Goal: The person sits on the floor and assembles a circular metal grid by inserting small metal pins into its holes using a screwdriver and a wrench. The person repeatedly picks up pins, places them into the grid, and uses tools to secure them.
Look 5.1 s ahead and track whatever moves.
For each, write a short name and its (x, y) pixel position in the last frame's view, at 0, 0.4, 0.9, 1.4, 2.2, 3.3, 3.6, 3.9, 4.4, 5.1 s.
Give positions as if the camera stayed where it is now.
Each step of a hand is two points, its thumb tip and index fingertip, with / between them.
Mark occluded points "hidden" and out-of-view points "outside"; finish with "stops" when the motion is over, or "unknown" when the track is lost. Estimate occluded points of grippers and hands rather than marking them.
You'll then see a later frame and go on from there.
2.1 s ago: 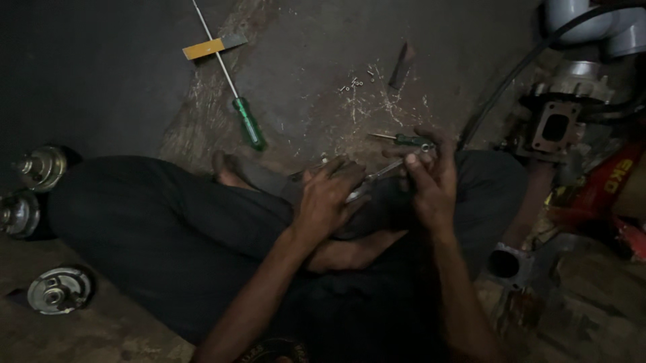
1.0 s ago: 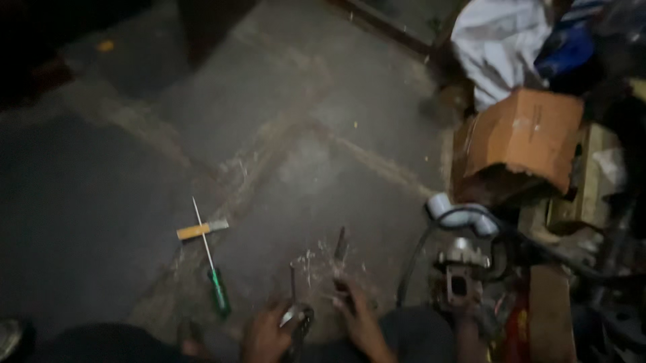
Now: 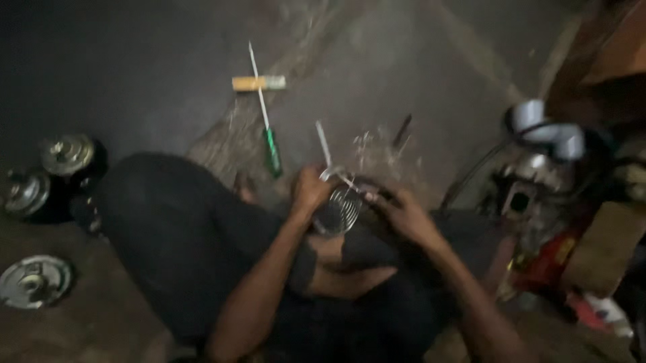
small silver wrench: (324, 144) (323, 146) (322, 146) (320, 148) (310, 141) stops
short green-handled screwdriver: (361, 191) (368, 185) (364, 179) (357, 171) (350, 165) (356, 166) (354, 164) stops
left hand: (346, 177)/(331, 169) (346, 182)/(331, 170) (345, 183)/(328, 169) (346, 182)/(330, 179) (344, 186)/(315, 161) (341, 183)/(329, 171) stops
right hand: (368, 197)/(361, 177) (372, 190)/(374, 179) (369, 177)/(371, 181) (370, 158)/(368, 159) (359, 164)/(363, 153) (377, 165)/(376, 155) (369, 167)/(369, 152) (369, 173)/(365, 159) (358, 173)/(359, 156) (360, 165)/(363, 153)

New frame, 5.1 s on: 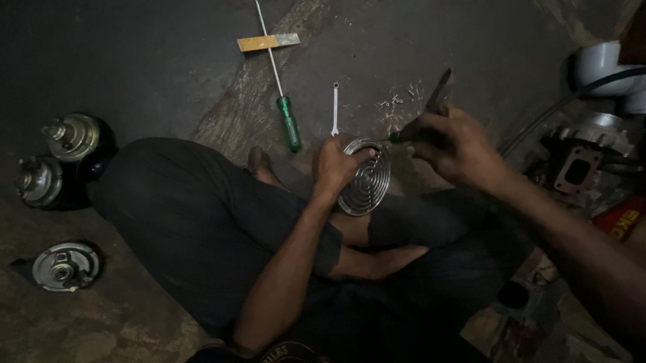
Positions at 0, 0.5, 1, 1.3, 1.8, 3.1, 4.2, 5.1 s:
round metal grille assembly: (364, 178) (364, 179) (365, 178) (364, 177) (363, 177) (354, 178) (358, 187) (349, 178)
short green-handled screwdriver: (396, 137) (399, 138) (399, 136) (397, 133) (398, 135) (400, 144) (403, 137) (434, 138)
left hand: (374, 153)/(357, 142) (373, 153)/(356, 143) (373, 153)/(356, 143) (372, 152)/(357, 140) (373, 154)/(347, 124) (359, 158)/(349, 139) (363, 197)/(359, 163) (353, 161)/(335, 137)
right hand: (402, 138)/(404, 123) (417, 125)/(416, 119) (409, 140)/(409, 121) (410, 141)/(412, 122) (414, 146)/(412, 130) (363, 149)/(369, 141) (388, 132)/(380, 127) (419, 137)/(424, 122)

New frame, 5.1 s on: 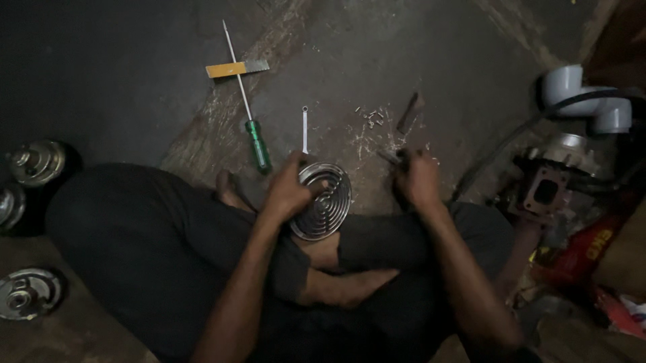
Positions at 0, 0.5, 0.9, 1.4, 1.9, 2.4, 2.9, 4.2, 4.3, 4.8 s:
round metal grille assembly: (322, 202) (321, 200) (323, 198) (331, 198) (367, 222) (369, 225) (363, 231) (383, 241) (382, 238) (379, 233)
small silver wrench: (305, 131) (305, 131) (314, 147) (378, 159) (415, 208) (410, 210) (383, 224) (418, 213) (416, 213) (416, 206)
short green-handled screwdriver: (399, 164) (392, 174) (386, 183) stops
left hand: (325, 185)/(309, 161) (318, 193)/(296, 171) (323, 186)/(306, 161) (338, 189)/(326, 168) (384, 234)/(379, 201) (382, 233)/(378, 204) (373, 229)/(379, 206) (383, 236)/(395, 213) (380, 239)/(394, 212) (382, 232)/(390, 212)
right hand: (394, 160)/(398, 145) (319, 141)/(301, 130) (322, 145)/(312, 131) (380, 142)/(359, 135) (425, 204)/(414, 213) (414, 208)/(405, 210) (376, 225)/(379, 220) (424, 202)/(417, 218) (422, 201)/(415, 215) (415, 196)/(410, 210)

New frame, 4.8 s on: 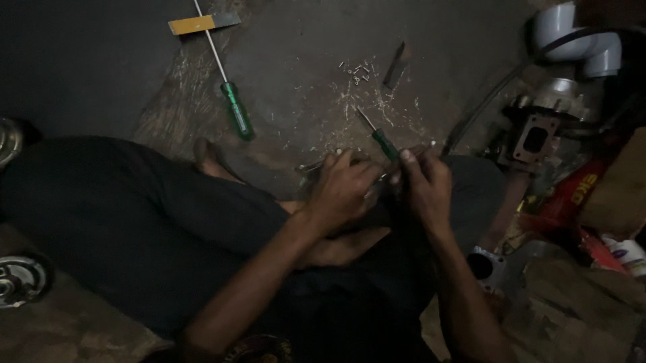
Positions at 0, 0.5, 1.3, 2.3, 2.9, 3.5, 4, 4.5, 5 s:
small silver wrench: (408, 161) (412, 161) (411, 158) (409, 167) (407, 167) (409, 161) (393, 164) (405, 166) (406, 161)
right hand: (406, 151)/(401, 166) (409, 153)/(404, 159) (414, 145)/(405, 160) (414, 154)/(405, 168) (399, 163)/(399, 169) (411, 153)/(404, 167) (387, 165)/(390, 169) (411, 153)/(403, 163) (412, 145)/(404, 166)

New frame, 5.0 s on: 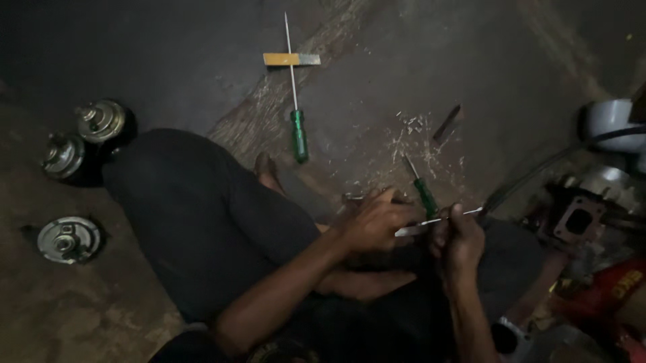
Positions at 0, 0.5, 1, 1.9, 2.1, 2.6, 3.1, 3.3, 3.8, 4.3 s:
round metal grille assembly: (406, 230) (406, 230) (399, 234) (395, 232) (394, 237) (396, 234) stops
small silver wrench: (450, 217) (456, 218) (437, 223) (449, 225) (444, 228) (443, 219) (429, 226) (450, 217) (438, 221) (462, 237)
left hand: (411, 237)/(425, 219) (408, 236)/(424, 218) (399, 226)/(417, 215) (397, 236)/(422, 214) (396, 243)/(420, 220) (401, 243)/(419, 218) (396, 237)/(417, 217) (399, 242)/(417, 217) (393, 246)/(413, 201) (388, 196)/(396, 165)
right hand: (460, 203)/(448, 221) (459, 208)/(442, 218) (420, 219)/(424, 222) (433, 218)/(432, 222) (435, 226)/(431, 229) (451, 212)/(441, 227) (426, 219)/(430, 221) (454, 208)/(445, 226) (431, 218)/(429, 220) (456, 231)/(453, 250)

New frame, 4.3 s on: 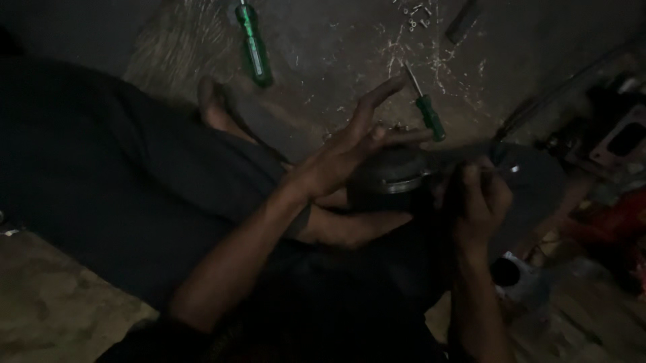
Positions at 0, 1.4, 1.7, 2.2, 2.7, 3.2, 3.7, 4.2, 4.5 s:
round metal grille assembly: (390, 173) (369, 122) (354, 118) (358, 116) stops
small silver wrench: (477, 171) hidden (336, 25) (343, 26) (336, 25) (325, 33) (324, 36) (332, 32) (328, 42)
short green-handled screwdriver: (424, 103) (423, 120) (399, 128) (389, 106) (389, 97) (393, 79) (401, 73) (394, 83) (390, 71)
left hand: (379, 132)/(393, 81) (374, 107)/(362, 78) (355, 88)/(345, 74) (360, 88)/(349, 75) (355, 86)/(346, 66) (360, 86)/(346, 74) (361, 84)/(348, 75) (365, 84)/(347, 68) (366, 81)/(349, 67)
right hand: (470, 165)/(463, 188) (422, 123)/(418, 111) (396, 145)/(399, 114) (398, 114)/(398, 102) (386, 95)/(391, 105) (404, 94)/(396, 74) (384, 83)/(398, 68) (393, 71)/(390, 70) (401, 104)/(400, 73)

